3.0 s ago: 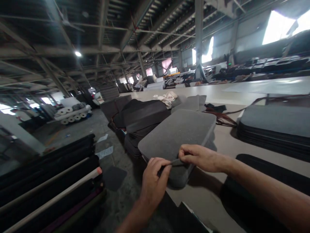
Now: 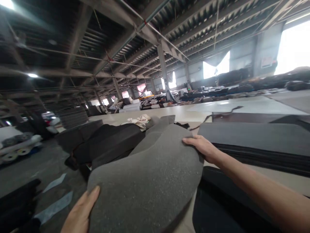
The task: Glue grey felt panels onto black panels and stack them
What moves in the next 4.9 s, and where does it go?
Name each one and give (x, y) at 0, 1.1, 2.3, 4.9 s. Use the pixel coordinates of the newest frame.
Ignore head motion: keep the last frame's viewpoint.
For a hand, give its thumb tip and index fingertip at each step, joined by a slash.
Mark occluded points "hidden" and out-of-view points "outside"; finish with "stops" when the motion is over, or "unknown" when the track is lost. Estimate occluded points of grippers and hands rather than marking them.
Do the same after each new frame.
grey felt panel: (150, 178) outside outside outside
left hand: (102, 181)/(98, 186) (202, 184)/(198, 185) (203, 186)/(196, 184) (238, 205)/(238, 202)
right hand: (188, 140)/(187, 142) outside outside unknown

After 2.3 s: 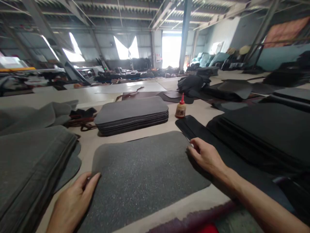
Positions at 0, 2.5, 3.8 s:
grey felt panel: (145, 175) (154, 169) (150, 169)
left hand: (99, 174)/(96, 176) (121, 171)/(122, 168) (165, 206)/(171, 186)

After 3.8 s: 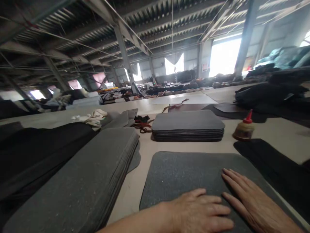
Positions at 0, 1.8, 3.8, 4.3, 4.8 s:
grey felt panel: (199, 181) (199, 181) (199, 181) (199, 156) (200, 130)
left hand: outside/(232, 225) (168, 212)/(152, 181) (169, 198)/(166, 175) unknown

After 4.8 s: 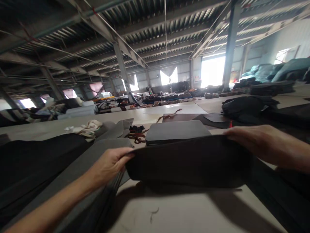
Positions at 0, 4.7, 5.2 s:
grey felt panel: (186, 140) (226, 128) (226, 128)

